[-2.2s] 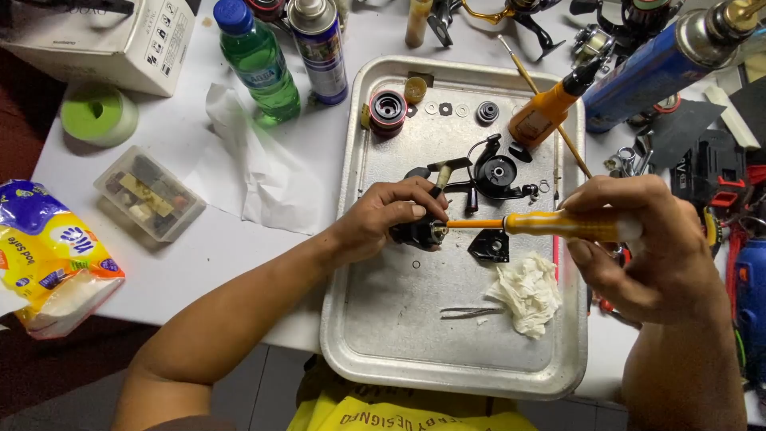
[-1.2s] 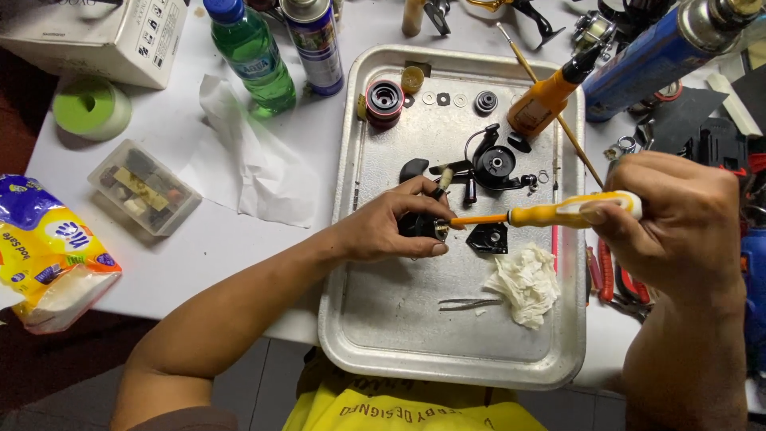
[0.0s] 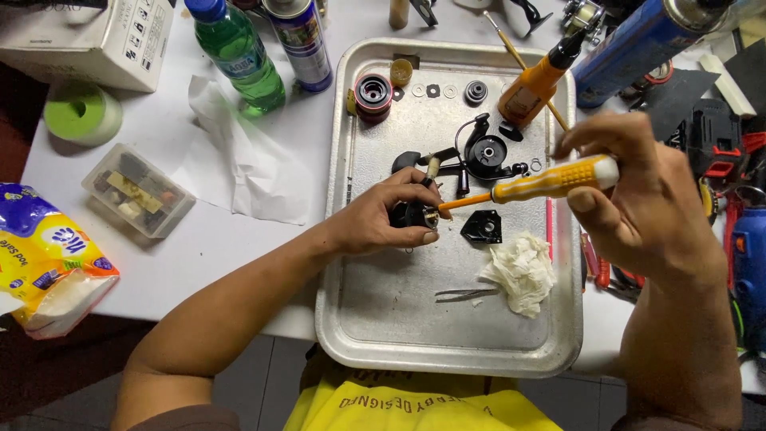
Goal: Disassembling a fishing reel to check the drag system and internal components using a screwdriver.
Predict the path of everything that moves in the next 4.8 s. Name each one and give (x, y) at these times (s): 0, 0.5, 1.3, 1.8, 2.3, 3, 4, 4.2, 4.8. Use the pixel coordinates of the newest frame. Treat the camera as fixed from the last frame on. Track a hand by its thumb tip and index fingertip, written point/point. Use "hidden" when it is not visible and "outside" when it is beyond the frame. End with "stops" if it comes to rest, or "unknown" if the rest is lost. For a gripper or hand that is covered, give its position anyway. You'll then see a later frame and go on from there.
yellow and white screwdriver: (527, 188) (529, 187) (535, 205) (536, 206) (534, 215) (531, 210) (518, 203) (528, 201) (535, 193)
left hand: (432, 239)/(445, 216) (432, 237)/(445, 215) (431, 239)/(445, 216) (432, 240)/(448, 217) (430, 242)/(447, 218) (432, 245)/(448, 220) (429, 224)/(444, 217) (420, 204)/(439, 199) (418, 216)/(432, 199)
right hand: (573, 196)/(573, 142) (559, 172)/(549, 150) (564, 182)/(558, 181) (566, 186)/(560, 185) (562, 225)/(557, 188) (584, 208)/(594, 199) (556, 194)/(553, 161) (584, 187)/(577, 154) (608, 185)/(605, 147)

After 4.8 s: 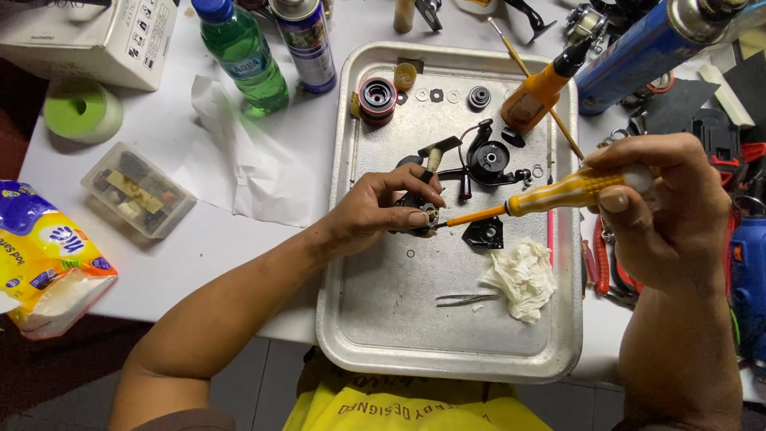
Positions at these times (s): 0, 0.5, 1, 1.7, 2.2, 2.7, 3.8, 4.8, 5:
right hand: (615, 194)/(612, 156) (612, 192)/(609, 157) (587, 212)/(581, 182) (612, 202)/(612, 171) (602, 213)/(599, 188) (601, 198)/(586, 160) (585, 192)/(625, 209) (587, 199)/(581, 163) (580, 181)/(593, 183)

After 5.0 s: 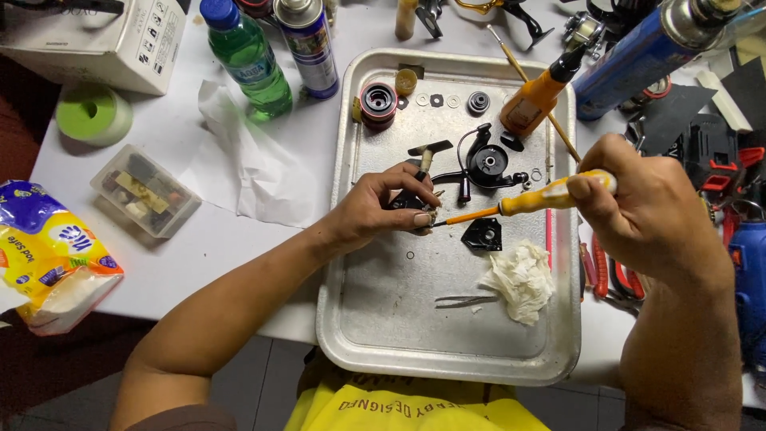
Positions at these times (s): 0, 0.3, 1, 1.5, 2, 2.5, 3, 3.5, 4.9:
yellow and white screwdriver: (525, 202) (527, 202) (547, 199) (534, 200) (538, 201) (536, 204) (531, 212) (530, 201) (530, 197)
right hand: (574, 183)/(588, 186) (580, 199)/(582, 170) (591, 204)/(589, 173) (566, 207)/(567, 174) (573, 210)/(572, 176) (569, 218)/(567, 180) (570, 235)/(557, 209) (576, 207)/(583, 175) (569, 180)/(572, 195)

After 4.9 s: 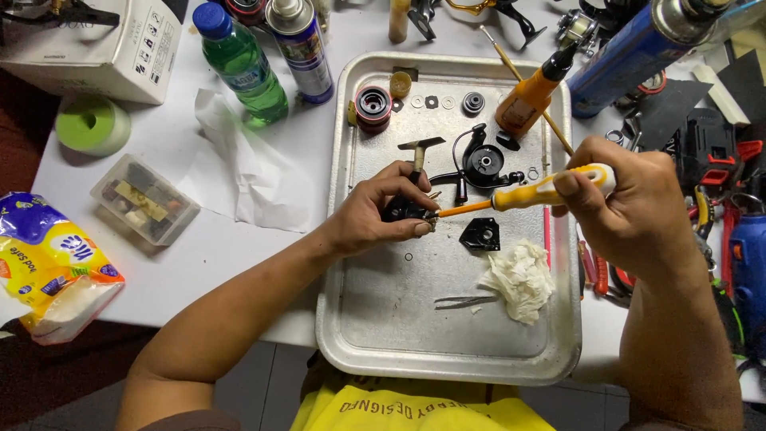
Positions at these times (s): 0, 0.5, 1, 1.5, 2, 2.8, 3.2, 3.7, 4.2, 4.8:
yellow and white screwdriver: (524, 196) (525, 205) (566, 200) (541, 212) (540, 212) (533, 208) (529, 207) (530, 212) (527, 216) (528, 207)
left hand: (425, 230)/(433, 211) (425, 232)/(433, 211) (419, 235)/(433, 200) (419, 240)/(432, 193) stops
right hand: (561, 179)/(566, 194) (547, 212)/(555, 194) (602, 201)/(604, 177) (569, 217)/(567, 187) (569, 217)/(566, 189) (581, 227)/(585, 176) (590, 205)/(582, 173) (544, 231)/(557, 195) (531, 244)/(526, 202) (530, 234)/(535, 195)

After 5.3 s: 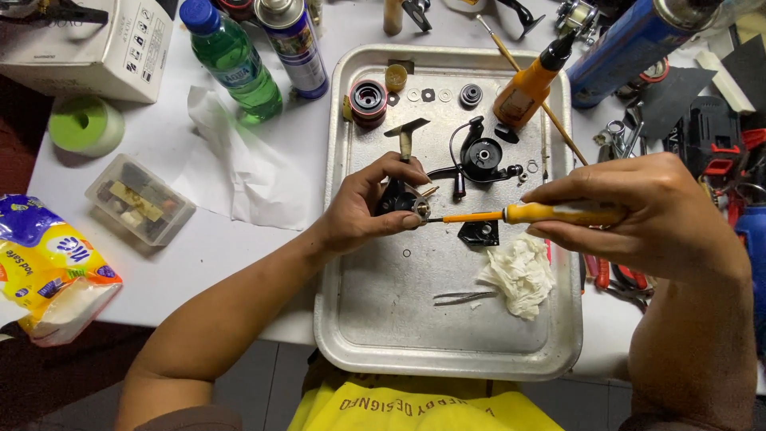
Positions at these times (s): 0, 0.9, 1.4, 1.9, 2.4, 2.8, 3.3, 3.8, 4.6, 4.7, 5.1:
yellow and white screwdriver: (528, 213) (525, 215) (521, 219) (511, 214) (519, 214) (519, 209) (519, 202) (520, 197) (518, 191) stops
right hand: (537, 238)/(529, 201) (539, 239)/(533, 205) (550, 243)/(537, 212) (545, 224)/(512, 212) (537, 231)/(540, 187) (547, 205)/(564, 192) (546, 216)/(569, 172) (558, 200)/(565, 166) (554, 189)/(560, 164) (563, 190)/(569, 163) (568, 188)/(566, 157)

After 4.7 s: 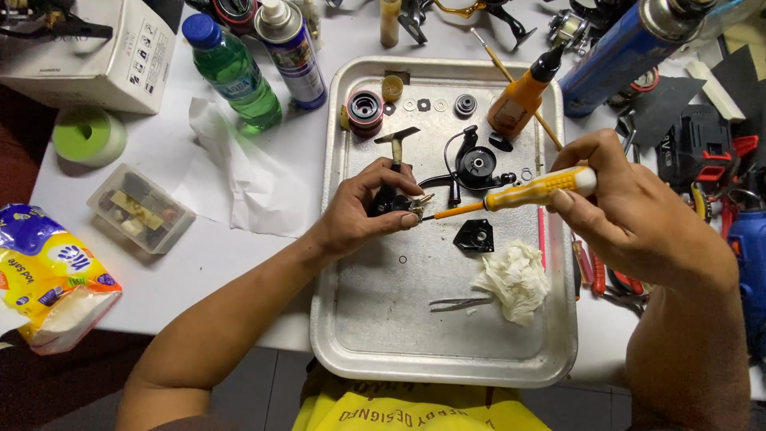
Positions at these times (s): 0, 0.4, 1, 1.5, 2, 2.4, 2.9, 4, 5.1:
yellow and white screwdriver: (510, 198) (508, 199) (508, 202) (508, 200) (507, 197) (511, 198) (473, 211) (448, 283) (448, 283)
black fishing reel body: (391, 201) (392, 203) (391, 201) (391, 201) (389, 199) (390, 200) (374, 184) (395, 247) (399, 265)
left hand: (412, 221)/(416, 195) (414, 222)/(418, 195) (413, 221)/(417, 195) (414, 221)/(418, 195) (411, 219)/(413, 190) (410, 221)/(415, 193) (362, 162)/(403, 161) (386, 195)/(418, 246) (394, 191)/(420, 278)
right hand: (555, 198)/(561, 172) (559, 196)/(558, 166) (552, 193)/(579, 196) (557, 182)/(578, 198) (546, 194)/(558, 182) (550, 188)/(565, 181) (502, 211)/(509, 199) (459, 222)/(446, 194) (434, 245)/(435, 248)

